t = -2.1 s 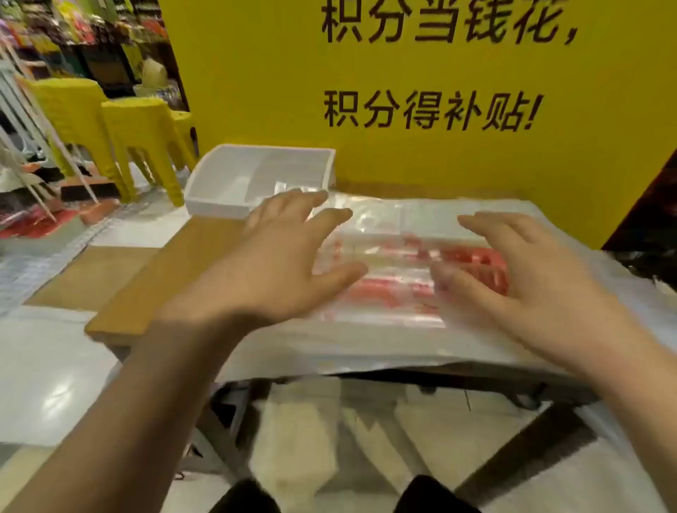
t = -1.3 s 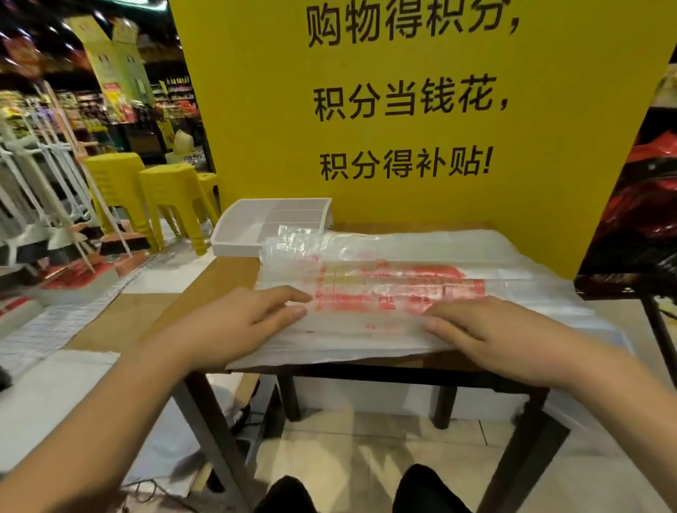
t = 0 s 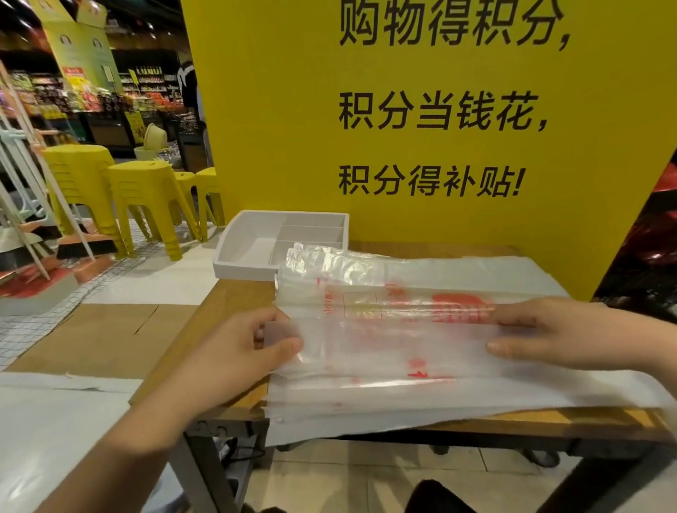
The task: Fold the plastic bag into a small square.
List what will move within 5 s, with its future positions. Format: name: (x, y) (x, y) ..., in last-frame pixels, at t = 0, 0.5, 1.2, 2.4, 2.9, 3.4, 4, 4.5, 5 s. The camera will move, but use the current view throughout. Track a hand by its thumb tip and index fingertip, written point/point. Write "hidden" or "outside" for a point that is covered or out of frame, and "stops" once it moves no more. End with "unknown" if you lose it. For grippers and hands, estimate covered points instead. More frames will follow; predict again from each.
translucent plastic bag with red print: (413, 323) (429, 325) (448, 327) (431, 324) (425, 322) (443, 334) (426, 324) (427, 317) (419, 310)
left hand: (305, 339)/(301, 340) (306, 334)/(307, 309) (383, 369)/(420, 347) (350, 330)/(356, 334) (384, 344)/(403, 316) (403, 367)/(402, 324) (397, 355)/(385, 325) (360, 333)/(368, 331) (342, 309)/(345, 274)
right hand: (484, 348)/(476, 336) (514, 339)/(516, 328) (504, 372)/(473, 356) (510, 335)/(504, 339) (471, 342)/(441, 319) (556, 349)/(527, 320) (473, 367)/(459, 319) (484, 342)/(460, 325) (457, 309)/(449, 281)

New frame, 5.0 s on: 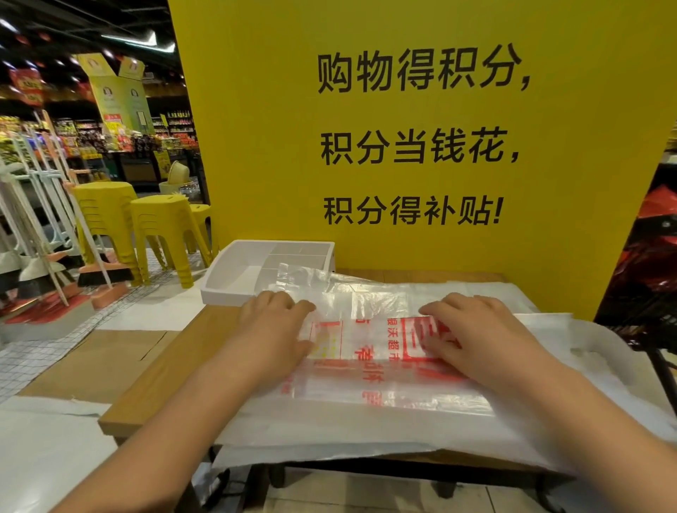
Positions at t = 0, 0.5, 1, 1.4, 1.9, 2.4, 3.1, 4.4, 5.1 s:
translucent plastic bag with red print: (394, 336) (391, 340) (400, 344) (391, 339) (384, 330) (378, 332) (394, 344) (408, 399) (424, 461)
left hand: (311, 335)/(317, 300) (355, 363)/(357, 335) (356, 367)/(355, 332) (345, 356)/(345, 341) (335, 317)/(338, 308) (343, 341)/(349, 328) (349, 358)/(337, 325) (408, 502)/(425, 477) outside/(427, 506)
right hand: (422, 335)/(418, 307) (374, 366)/(365, 335) (493, 356)/(489, 327) (421, 370)/(414, 334) (420, 326)/(418, 321) (389, 350)/(369, 322) (456, 361)/(460, 324) (405, 342)/(413, 319) outside

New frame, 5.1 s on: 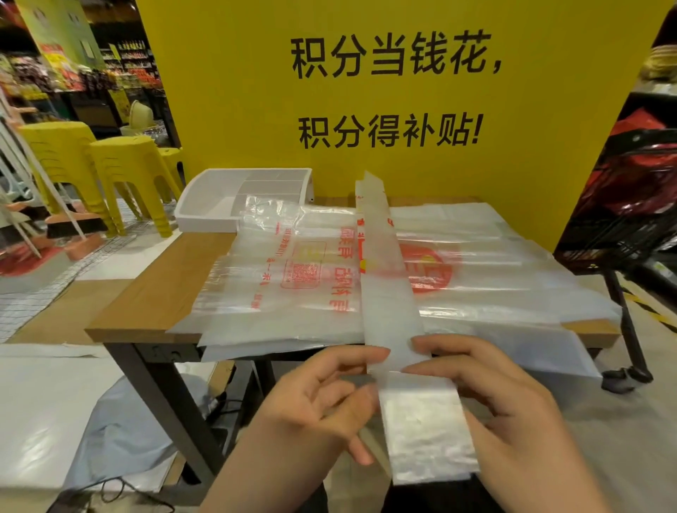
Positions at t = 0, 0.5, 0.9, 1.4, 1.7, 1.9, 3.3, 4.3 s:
translucent plastic bag with red print: (391, 328) (387, 296) (385, 297) (377, 294) (385, 297) (383, 299) (370, 281) (366, 276)
left hand: (390, 390)/(392, 360) (371, 360)/(354, 362) (382, 354)/(373, 352) (378, 349)/(383, 339) (368, 380)/(370, 313) (360, 373)/(379, 321) (356, 313)/(355, 280) (369, 322)/(365, 288)
right hand: (421, 396)/(409, 381) (406, 353)/(427, 332) (399, 350)/(406, 316) (405, 351)/(390, 322) (423, 355)/(403, 317) (420, 369)/(399, 329) (383, 304)/(391, 252) (386, 327)/(372, 274)

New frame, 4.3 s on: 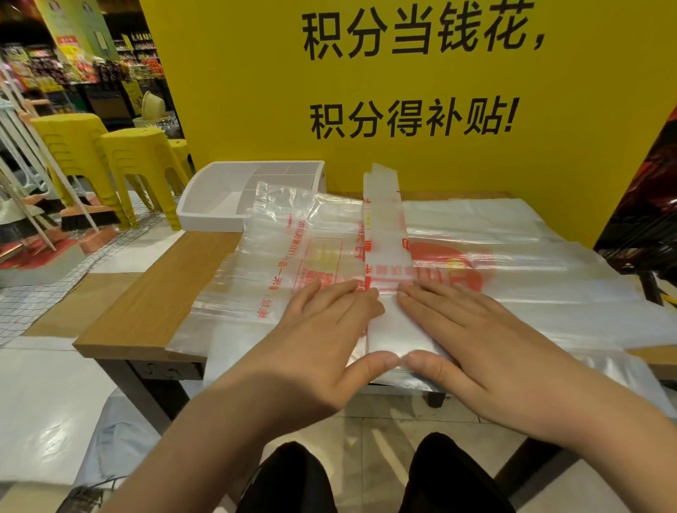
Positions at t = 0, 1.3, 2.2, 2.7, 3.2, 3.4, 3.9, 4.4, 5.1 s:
translucent plastic bag with red print: (388, 291) (396, 275) (391, 265) (385, 272) (384, 271) (385, 276) (387, 279) (387, 272) (377, 276)
left hand: (393, 348)/(386, 302) (378, 308)/(385, 302) (382, 286)/(384, 282) (385, 300)/(385, 286) (387, 311)/(381, 272) (383, 314)/(380, 271) (382, 334)/(385, 273) (374, 302)/(378, 275) (360, 302)/(356, 284)
right hand: (414, 356)/(394, 286) (424, 310)/(409, 313) (410, 289)/(400, 273) (409, 299)/(401, 293) (404, 307)/(387, 270) (416, 317)/(395, 273) (413, 339)/(394, 269) (406, 287)/(386, 285) (392, 296)/(398, 293)

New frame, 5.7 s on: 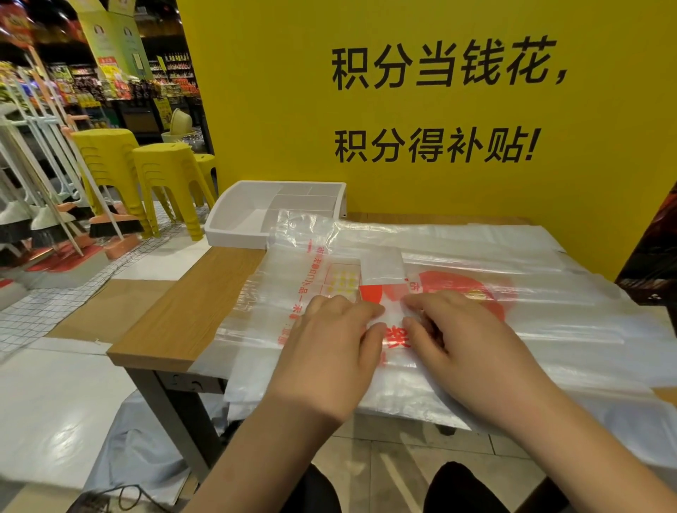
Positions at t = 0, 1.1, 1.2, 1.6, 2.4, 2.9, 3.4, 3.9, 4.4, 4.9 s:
translucent plastic bag with red print: (387, 309) (395, 316) (397, 316) (405, 300) (390, 311) (380, 317) (390, 319) (393, 244) (387, 209) (371, 215)
left hand: (383, 316)/(387, 294) (390, 352)/(390, 299) (388, 357)/(391, 291) (392, 295)/(379, 311) (376, 319)/(385, 293) (369, 316)/(374, 288) (355, 327)/(367, 289) (362, 239)/(375, 215) (360, 202)/(371, 205) (365, 214)/(346, 228)
right hand: (407, 321)/(399, 303) (418, 348)/(401, 292) (420, 361)/(402, 292) (413, 306)/(412, 312) (402, 304)/(393, 290) (389, 324)/(375, 291) (408, 336)/(390, 292) (410, 253)/(405, 218) (392, 208)/(406, 206) (384, 210)/(381, 215)

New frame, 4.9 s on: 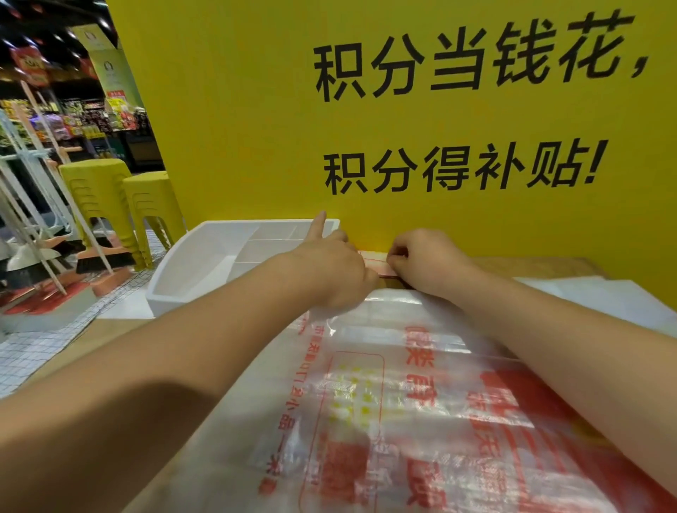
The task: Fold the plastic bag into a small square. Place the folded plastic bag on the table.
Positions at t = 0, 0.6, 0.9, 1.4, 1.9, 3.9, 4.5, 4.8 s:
translucent plastic bag with red print: (376, 263) (375, 288) stops
translucent plastic bag with red print: (450, 413) (450, 413) (450, 413) (450, 413) (440, 425) (416, 401) (426, 401) (423, 400)
left hand: (368, 265)/(343, 281) (389, 343)/(378, 298) outside outside outside outside/(358, 489) outside/(226, 474) outside/(320, 463)
right hand: (394, 255)/(389, 261) (435, 321)/(419, 298) outside unknown

